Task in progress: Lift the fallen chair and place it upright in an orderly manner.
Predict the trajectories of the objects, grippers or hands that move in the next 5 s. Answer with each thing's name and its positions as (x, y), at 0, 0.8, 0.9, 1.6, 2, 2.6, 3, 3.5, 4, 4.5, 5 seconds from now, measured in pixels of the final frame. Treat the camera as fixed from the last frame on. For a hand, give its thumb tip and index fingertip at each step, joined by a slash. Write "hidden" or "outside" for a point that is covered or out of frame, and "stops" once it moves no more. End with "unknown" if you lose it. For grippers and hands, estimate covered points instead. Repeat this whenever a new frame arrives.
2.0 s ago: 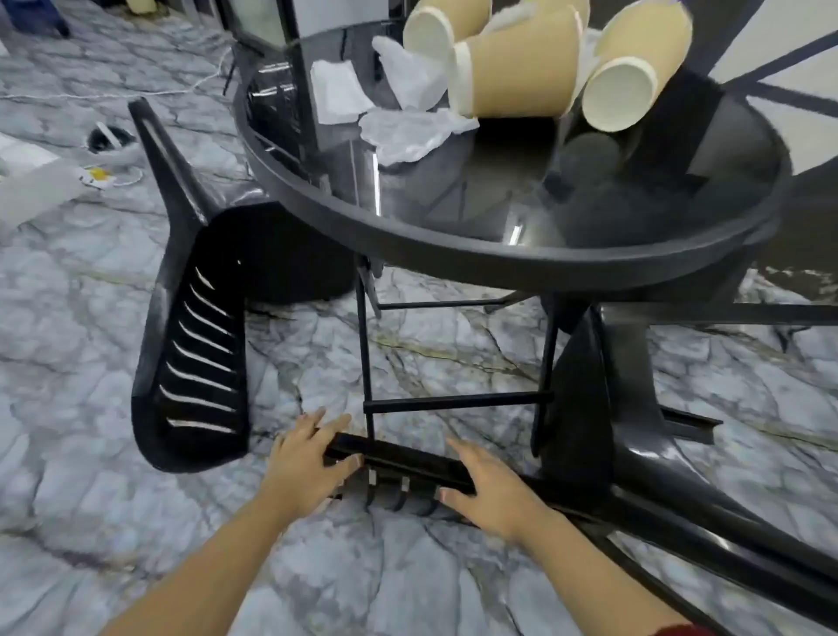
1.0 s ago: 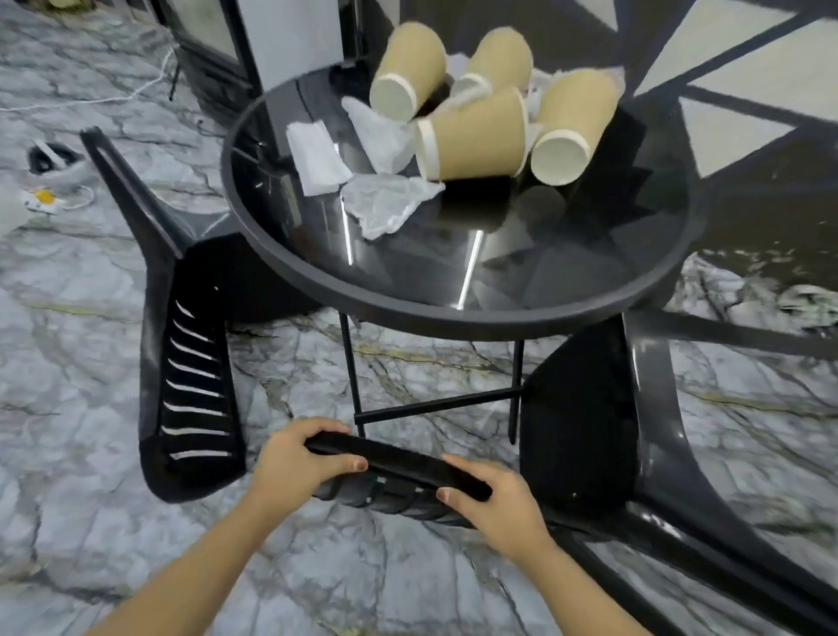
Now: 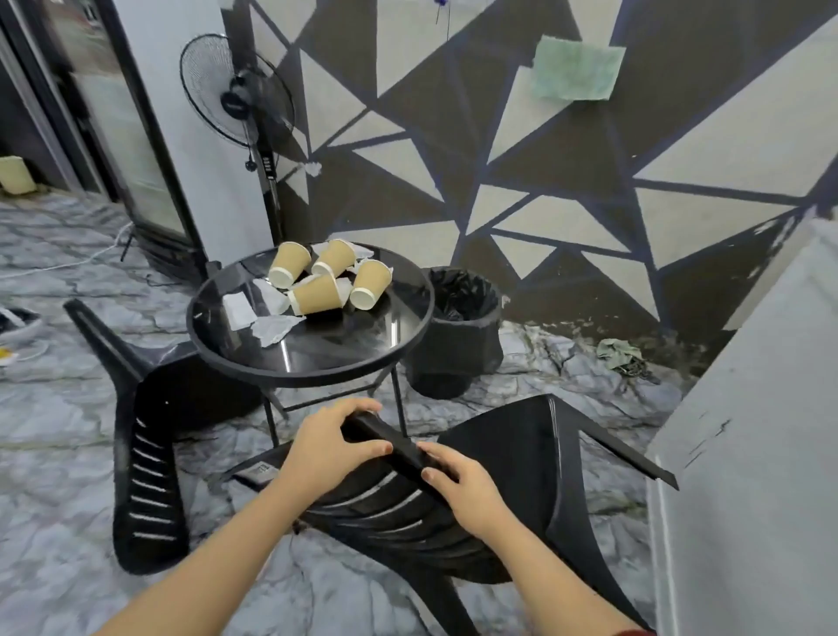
black plastic chair: (471, 511) (501, 579) (500, 596) (549, 600) (568, 615) (579, 584) (604, 602) (612, 628) (617, 616) (608, 517) (601, 440)
left hand: (390, 443)/(384, 406) (458, 530)/(434, 459) (467, 545)/(439, 466) outside/(445, 597) outside (435, 613)/(409, 582) (503, 500)/(470, 477) (501, 511)/(472, 466) (500, 487)/(471, 461) (519, 382)/(493, 377) (516, 355)/(507, 346)
right hand: (422, 472)/(412, 446) (462, 475)/(454, 433) (450, 487)/(449, 452) (601, 526)/(608, 498) (753, 602)/(701, 510) (757, 551)/(724, 474) outside/(824, 545) outside/(827, 598) outside/(826, 574) (833, 475)/(801, 453) (802, 382)/(779, 376)

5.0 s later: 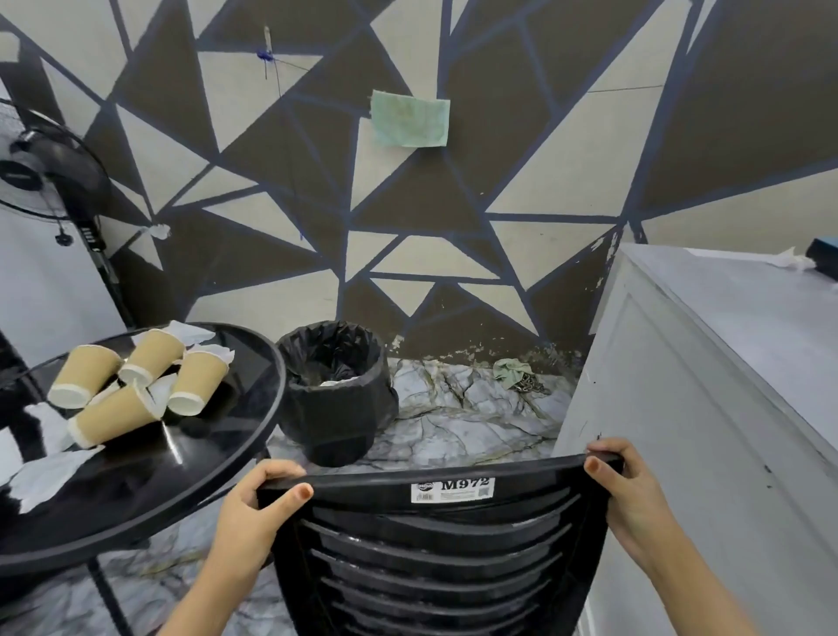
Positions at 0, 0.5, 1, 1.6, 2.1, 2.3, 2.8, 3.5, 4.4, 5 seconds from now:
black plastic chair: (439, 564) (389, 525) (351, 522) (320, 538) (325, 525) (308, 540) (320, 532) (314, 538) (82, 591) (82, 591)
left hand: (317, 491)/(306, 480) (256, 496)/(246, 484) (272, 534)/(236, 539) (227, 548)/(186, 556) (280, 526)/(241, 531) (213, 550)/(178, 546) (297, 555)/(256, 558) (269, 579)/(239, 576) (130, 616)/(155, 610) outside
right hand: (595, 482)/(589, 453) (496, 387)/(490, 376) (408, 361)/(415, 347) (387, 380)/(395, 364) (408, 377)/(412, 365) (406, 407)/(404, 398) (402, 383)/(400, 374) (416, 386)/(397, 381) (333, 403)/(327, 390) outside

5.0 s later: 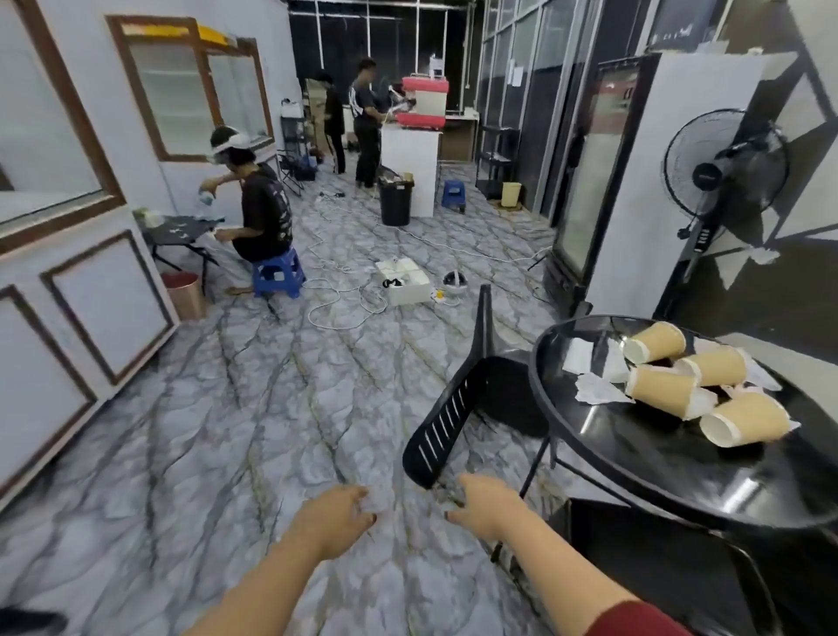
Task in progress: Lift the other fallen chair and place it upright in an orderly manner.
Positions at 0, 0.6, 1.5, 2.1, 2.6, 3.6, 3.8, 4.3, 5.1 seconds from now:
black plastic chair: (478, 393) (478, 393) (478, 393) (478, 393) (478, 393) (478, 393) (478, 393) (486, 352) (485, 327)
left hand: (378, 508)/(368, 485) (326, 434)/(317, 423) (336, 313)/(335, 309) (395, 282)/(399, 280) (464, 268)/(471, 270) (481, 313)/(491, 323) (471, 340)/(481, 350) (453, 370)/(461, 385) (461, 346)/(465, 347)
right hand: (442, 509)/(456, 481) (369, 436)/(381, 426) (362, 322)/(371, 324) (417, 293)/(430, 295) (478, 281)/(492, 286) (467, 329)/(473, 345) (459, 353)/(468, 367) (450, 385)/(455, 394) (459, 350)/(460, 361)

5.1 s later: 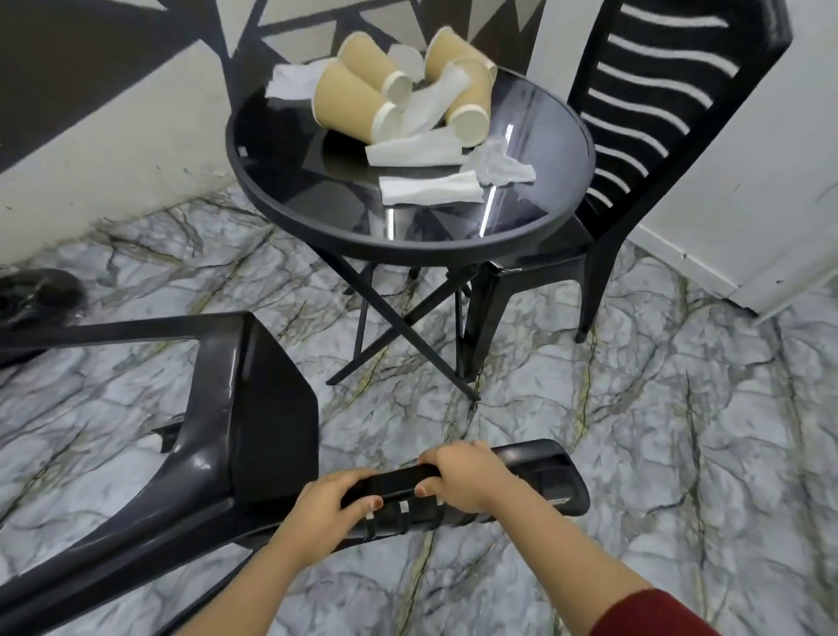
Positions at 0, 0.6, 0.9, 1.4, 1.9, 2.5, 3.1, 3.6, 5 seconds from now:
black plastic chair: (268, 479) (196, 492) (131, 504) (96, 517) outside outside outside outside outside
left hand: (378, 499)/(386, 477) (162, 565)/(200, 517) outside/(14, 580) outside unknown
right hand: (414, 481)/(423, 470) (216, 538)/(258, 490) (8, 580)/(122, 484) outside unknown

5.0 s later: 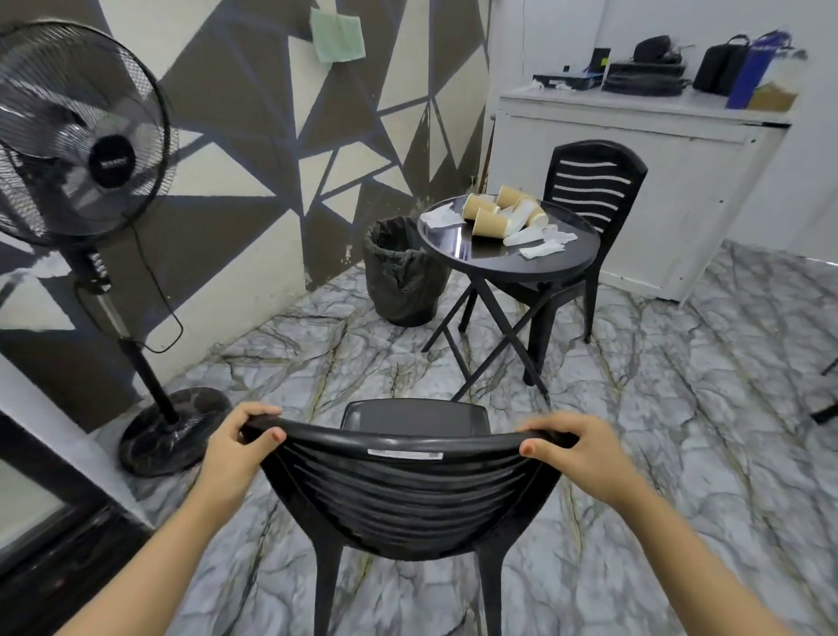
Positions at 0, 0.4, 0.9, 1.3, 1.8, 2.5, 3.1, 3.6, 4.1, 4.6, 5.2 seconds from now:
black plastic chair: (409, 492) (436, 465) (426, 450) (435, 421) (450, 363) (458, 337) (466, 330) (448, 343) (442, 351) (428, 350) (416, 338)
left hand: (287, 423)/(281, 418) (343, 365)/(345, 358) (328, 352)/(333, 348) (344, 307)/(347, 310) (375, 235)/(377, 238) (385, 225)/(387, 221) (401, 199)/(400, 193) (382, 208)/(386, 215) (365, 229)/(372, 234) (360, 221)/(367, 217) (347, 224)/(339, 221)
right hand: (515, 445)/(513, 436) (569, 412)/(570, 404) (548, 386)/(546, 382) (550, 331)/(546, 334) (544, 251)/(542, 266) (534, 223)/(538, 240) (516, 211)/(532, 229) (492, 238)/(508, 254) (476, 265)/(490, 272) (432, 255)/(460, 273) (385, 257)/(410, 269)

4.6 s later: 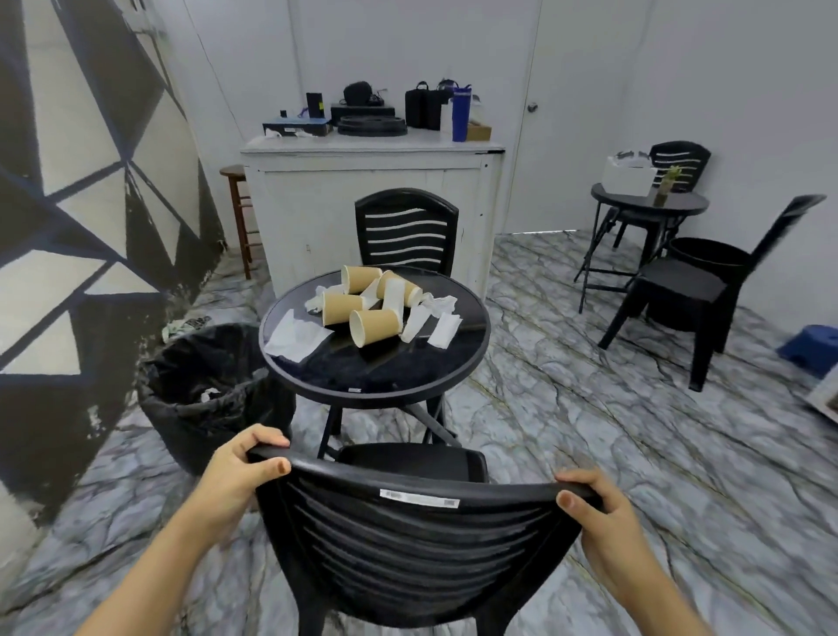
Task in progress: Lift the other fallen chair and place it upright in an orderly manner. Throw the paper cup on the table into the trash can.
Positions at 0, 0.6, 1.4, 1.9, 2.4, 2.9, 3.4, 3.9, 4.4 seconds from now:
black plastic chair: (412, 544) (372, 533) (380, 533) (379, 530) (380, 529) (379, 527) (361, 457) stops
left hand: (284, 481)/(283, 458) (197, 464)/(189, 479) (240, 524)/(235, 496) (236, 513)/(236, 488) (234, 511)/(237, 487) (236, 503)/(247, 477) (164, 462)/(155, 454) (166, 432)/(160, 429) (184, 379)/(193, 372)
right hand: (562, 517)/(553, 487) (431, 549)/(445, 517) (478, 492)/(489, 489) (479, 517)/(488, 491) (471, 505)/(483, 492) (410, 459)/(403, 462) (228, 443)/(233, 428) (221, 433)/(231, 426) (213, 385)/(224, 381)

